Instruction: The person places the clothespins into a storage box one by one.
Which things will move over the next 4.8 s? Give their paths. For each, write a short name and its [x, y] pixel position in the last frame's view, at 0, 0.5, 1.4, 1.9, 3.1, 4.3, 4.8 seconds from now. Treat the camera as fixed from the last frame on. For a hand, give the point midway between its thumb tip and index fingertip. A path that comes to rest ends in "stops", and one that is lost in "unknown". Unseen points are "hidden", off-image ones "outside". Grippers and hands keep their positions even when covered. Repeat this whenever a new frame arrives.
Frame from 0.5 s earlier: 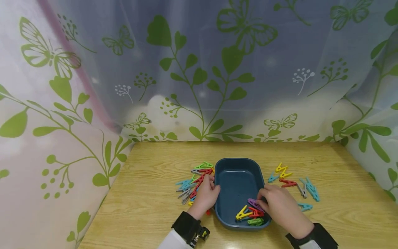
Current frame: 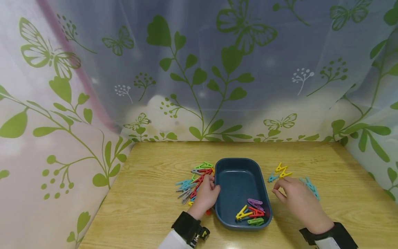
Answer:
light blue clothespin: [303, 208] [303, 208] [299, 210] [288, 200] hidden [241, 212] [242, 212]
right hand: [270, 189] [285, 195] [288, 198] [280, 189] [236, 202] [240, 201] [260, 180]

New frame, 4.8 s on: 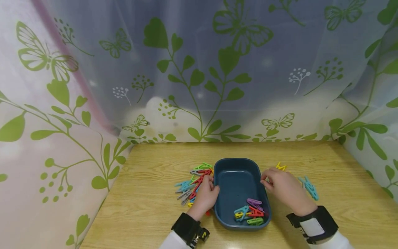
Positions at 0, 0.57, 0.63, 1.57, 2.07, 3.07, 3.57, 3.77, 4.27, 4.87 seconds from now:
red clothespin: [284, 182] [283, 182] [283, 182] [282, 182] [276, 180] [248, 200] [244, 201] [244, 206] [236, 196] [236, 196]
right hand: [259, 179] [276, 178] [276, 180] [276, 182] [270, 179] [244, 199] [242, 203] [242, 203] [247, 195] [268, 175]

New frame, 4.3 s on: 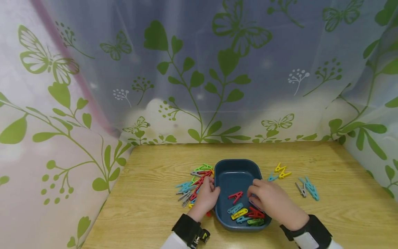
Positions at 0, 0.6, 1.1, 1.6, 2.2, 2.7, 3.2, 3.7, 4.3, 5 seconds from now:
gray clothespin: [301, 190] hidden hidden hidden hidden hidden hidden hidden [259, 179] [252, 197]
right hand: [247, 196] [269, 176] [281, 180] [288, 180] [293, 184] [288, 184] [287, 181] [275, 167] [254, 180] [249, 193]

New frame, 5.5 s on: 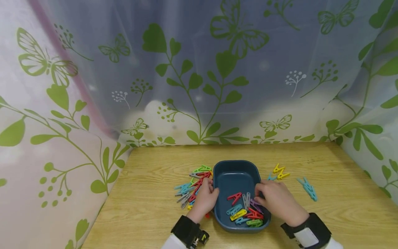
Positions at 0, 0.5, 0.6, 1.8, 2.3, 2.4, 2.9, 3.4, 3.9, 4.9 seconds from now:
light blue clothespin: [306, 185] [306, 185] [306, 185] hidden [299, 183] [299, 182] [297, 180] [290, 167] [270, 179] [239, 203]
right hand: [253, 195] [258, 185] [265, 179] [294, 178] [295, 180] [295, 180] [294, 178] [283, 168] [262, 175] [240, 204]

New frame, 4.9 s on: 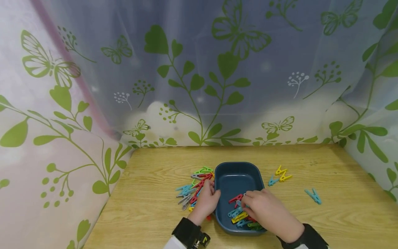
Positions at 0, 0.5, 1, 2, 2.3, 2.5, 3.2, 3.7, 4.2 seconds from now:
light blue clothespin: [240, 205] [242, 211] [245, 213] stops
right hand: [241, 207] [240, 211] [249, 194] [288, 183] [295, 185] [297, 187] [304, 189] [305, 187] [301, 184]

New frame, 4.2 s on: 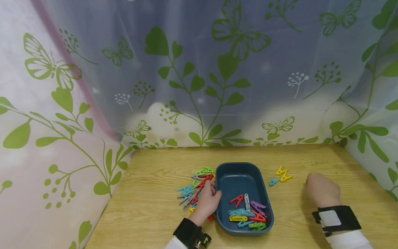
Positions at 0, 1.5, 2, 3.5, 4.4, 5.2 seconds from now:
light blue clothespin: hidden [254, 192] [252, 200] [250, 195] stops
right hand: [302, 184] [252, 196] [250, 200] [283, 173] [288, 176] [290, 178]

